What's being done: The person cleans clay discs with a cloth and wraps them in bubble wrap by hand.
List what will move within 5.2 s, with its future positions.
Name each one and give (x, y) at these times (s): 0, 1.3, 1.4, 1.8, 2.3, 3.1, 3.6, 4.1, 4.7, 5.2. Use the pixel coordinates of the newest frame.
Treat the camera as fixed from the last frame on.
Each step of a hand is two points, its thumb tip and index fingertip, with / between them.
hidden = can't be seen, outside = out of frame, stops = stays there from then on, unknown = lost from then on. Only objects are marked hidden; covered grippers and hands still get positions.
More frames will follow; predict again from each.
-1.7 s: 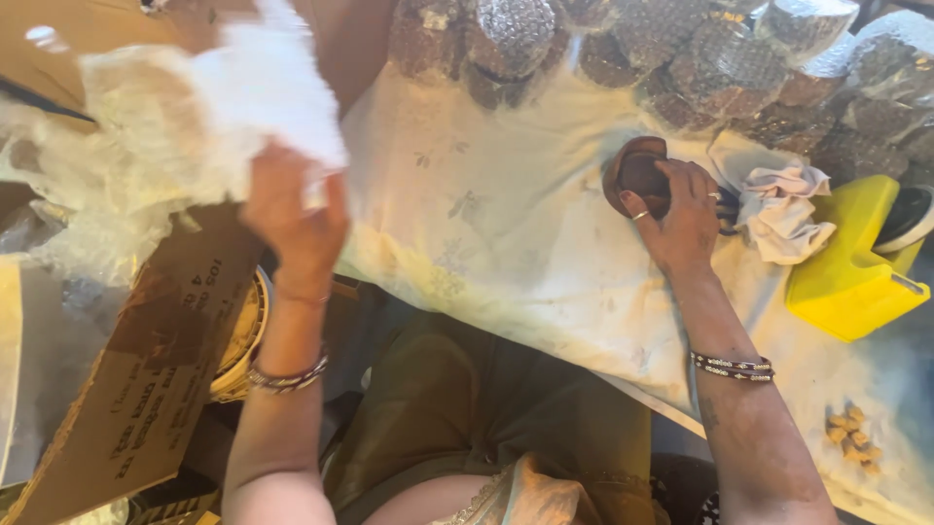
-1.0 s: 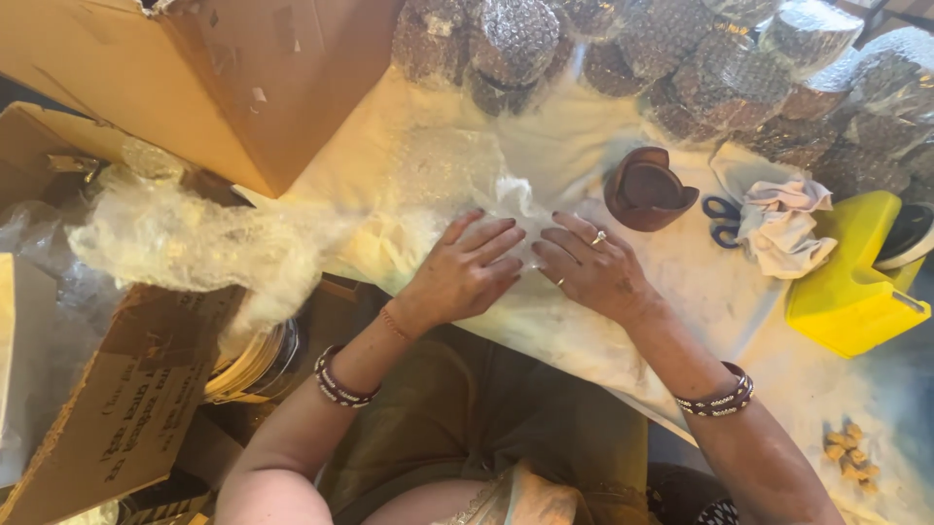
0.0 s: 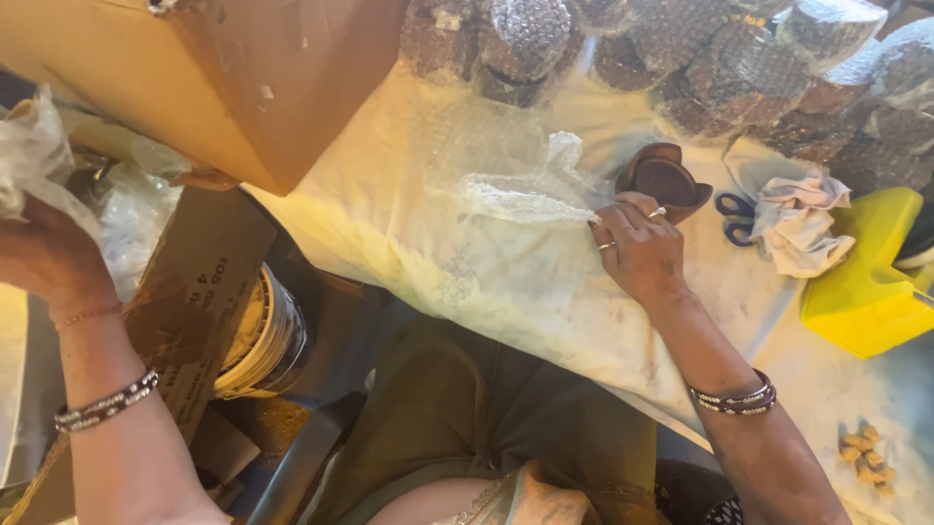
clear bubble wrap sheet: (511, 172) (565, 164) (576, 168) (585, 177) (587, 179) (584, 180) (585, 179) (584, 184) (581, 185) (601, 186)
brown clay holder with discs: (664, 184) (687, 178) (682, 181) (691, 181) (685, 193) (687, 195) (687, 195) (687, 195) (690, 190) (773, 194)
blue-handled scissors: (740, 219) (740, 219) (740, 219) (740, 219) (740, 219) (740, 219) (764, 231) (748, 224) (794, 226) hidden
crumpled pale cleaning cloth: (801, 223) (801, 223) (801, 223) (801, 223) (801, 223) (861, 237) (884, 238) (873, 237) stops
right hand: (598, 225)/(604, 217) (625, 217)/(650, 187) (646, 206)/(672, 180) (660, 202)/(686, 177) (714, 195)/(734, 179) (782, 207)/(800, 201) (815, 224)/(818, 220) (738, 226)/(741, 205) (651, 229)/(681, 189) (716, 211)/(771, 182)

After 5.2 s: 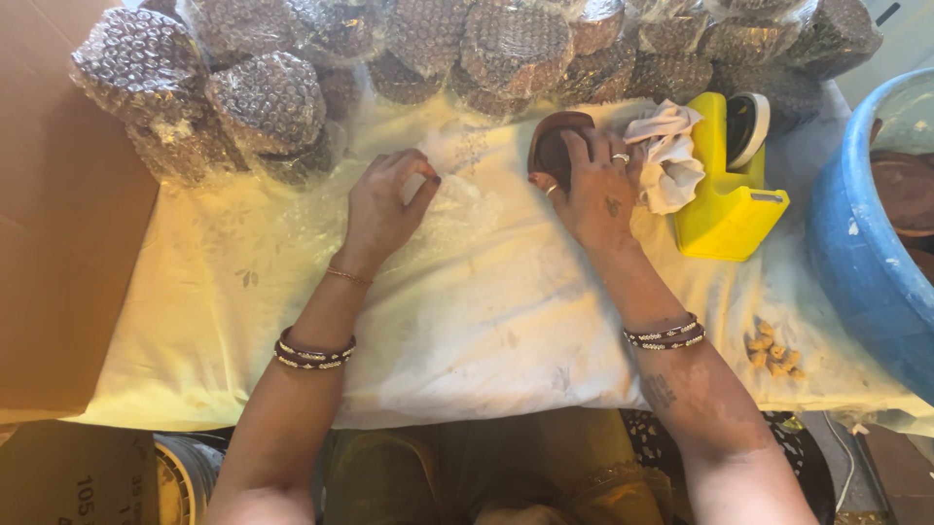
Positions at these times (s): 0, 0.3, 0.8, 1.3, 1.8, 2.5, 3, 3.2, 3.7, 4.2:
clear bubble wrap sheet: (416, 216) (410, 178) (480, 161) (455, 172) (464, 190) (475, 187) (463, 215) (464, 203) (465, 213) (459, 211)
left hand: (435, 182)/(428, 177) (471, 196)/(465, 176) (390, 143)/(396, 129) (335, 132)/(368, 138) (413, 180)/(417, 150) (405, 155)/(360, 99) (447, 187)/(441, 164) (426, 162)/(428, 158) (440, 184)/(433, 166) (444, 194)/(435, 180)
right hand: (533, 184)/(562, 138) (490, 209)/(492, 184) (552, 160)/(548, 159) (547, 166)/(537, 178) (553, 160)/(549, 176) (566, 149)/(553, 172) (530, 177)/(525, 182) (533, 164)/(538, 165) (534, 167)/(533, 157) (486, 210)/(497, 157)

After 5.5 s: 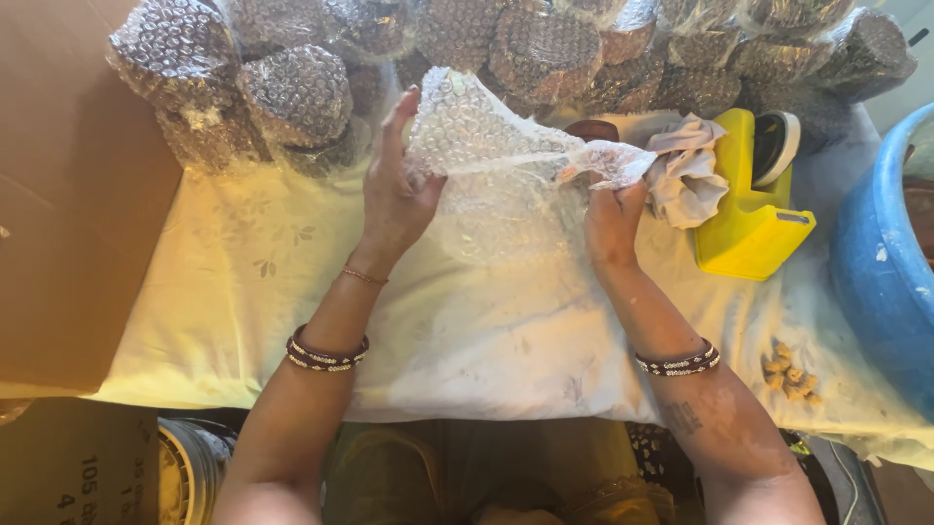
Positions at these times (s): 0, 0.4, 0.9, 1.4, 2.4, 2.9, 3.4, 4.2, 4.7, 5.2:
clear bubble wrap sheet: (499, 163) (485, 177) (488, 198) (503, 211) (495, 207) (496, 213) (482, 205) (485, 203) (490, 200) (480, 215)
left hand: (448, 174)/(412, 92) (488, 184)/(457, 129) (493, 203)/(489, 192) (476, 193)/(476, 185) (483, 199)/(460, 159) (480, 193)/(462, 184) (517, 218)/(487, 194) (518, 220)/(510, 217) (520, 219)/(513, 220) (502, 198)/(502, 154)
right hand: (594, 175)/(588, 152) (552, 196)/(541, 183) (504, 215)/(513, 199) (509, 222)/(505, 221) (522, 203)/(520, 191) (528, 196)/(522, 175) (526, 190)/(529, 179) (551, 165)/(546, 175) (567, 156)/(557, 168) (527, 200)/(521, 173)

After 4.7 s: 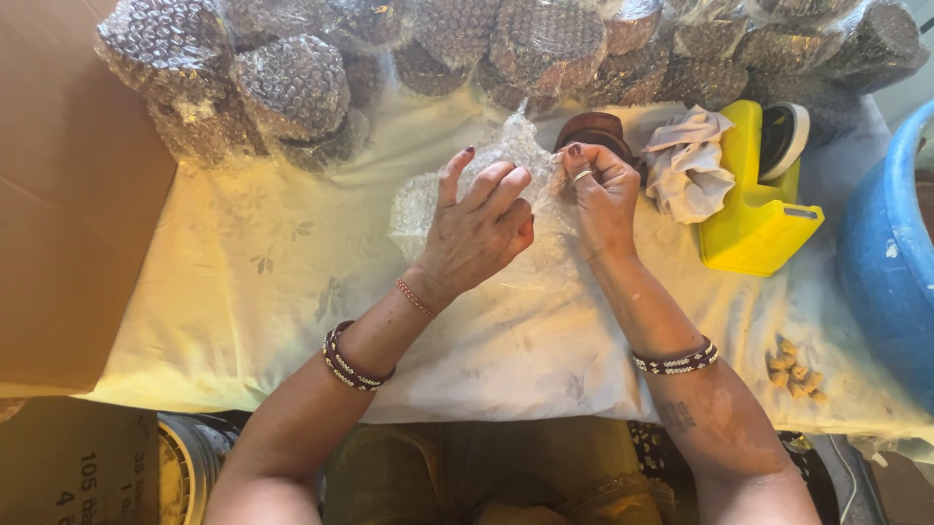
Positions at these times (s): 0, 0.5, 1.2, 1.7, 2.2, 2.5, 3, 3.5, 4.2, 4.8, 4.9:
clear bubble wrap sheet: (493, 193) (483, 208) (496, 205) (421, 133) (441, 130) (488, 123) (500, 142) (518, 147) (507, 156) (533, 139) (535, 141)
left hand: (523, 213)/(516, 213) (505, 191)/(506, 145) (492, 179)/(477, 163) (354, 109)/(356, 121) (352, 112)/(365, 126) (428, 143)/(420, 141) (381, 113)/(380, 129) (404, 128)/(359, 81) (473, 173)/(472, 175) (518, 218)/(488, 142) (511, 207)/(496, 145)
right hand: (572, 148)/(561, 161) (531, 193)/(525, 166) (539, 177)/(537, 171) (480, 220)/(532, 151) (498, 215)/(502, 184) (553, 169)/(553, 152) (621, 140)/(642, 120) (587, 155)/(591, 134) (608, 155)/(578, 135) (588, 151)/(578, 145) (583, 155)/(570, 154)

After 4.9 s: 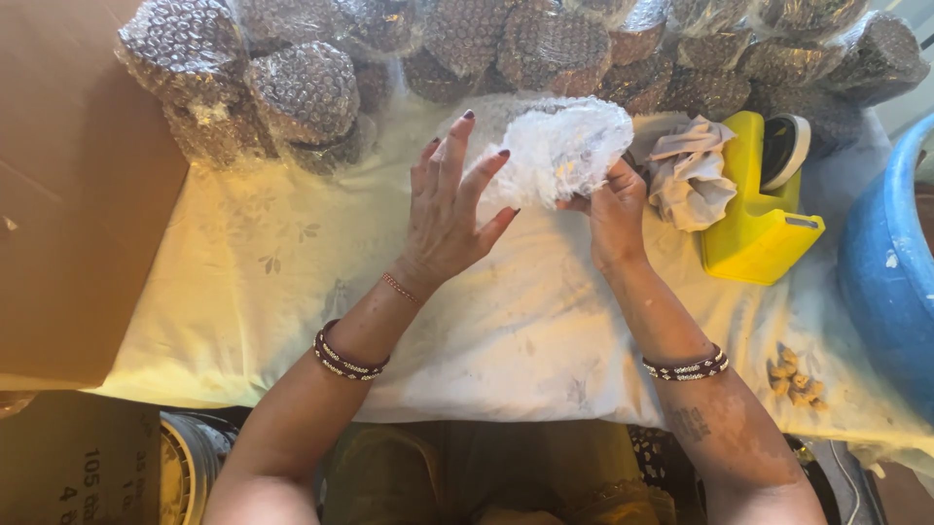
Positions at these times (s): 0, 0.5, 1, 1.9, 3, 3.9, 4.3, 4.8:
clear bubble wrap sheet: (540, 149) (516, 144) (486, 128) (503, 148) (524, 162) (525, 154) (512, 159) (514, 158)
left hand: (516, 214)/(502, 152) (496, 190)/(485, 157) (463, 166)/(453, 162) (500, 204)/(495, 194) (497, 219)/(496, 213) (465, 182)/(475, 157) (461, 171)/(477, 159) (467, 171)/(476, 153)
right hand: (587, 163)/(574, 162) (563, 177)/(549, 178) (573, 179)/(577, 186) (514, 209)/(513, 177) (571, 165)/(563, 161) (606, 154)/(578, 161) (524, 206)/(538, 175) (509, 217)/(514, 206)

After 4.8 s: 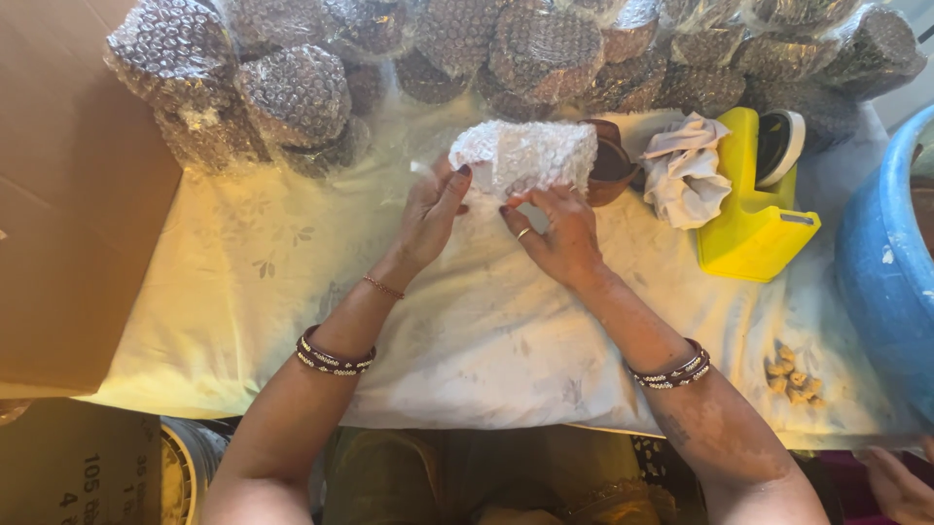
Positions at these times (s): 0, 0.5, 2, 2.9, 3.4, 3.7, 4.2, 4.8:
left hand: (466, 172)/(475, 153) (481, 197)/(488, 169) (481, 192)/(481, 185) (491, 189)/(486, 184) (496, 205)/(505, 184) (497, 208)/(496, 185) (504, 211)/(497, 193) (508, 220)/(497, 201)
right hand: (509, 217)/(514, 206) (524, 207)/(515, 193) (530, 209)/(524, 197) (537, 193)/(536, 189) (525, 209)/(522, 198) (528, 205)/(520, 197) (539, 199)/(529, 190) (528, 208)/(524, 199)

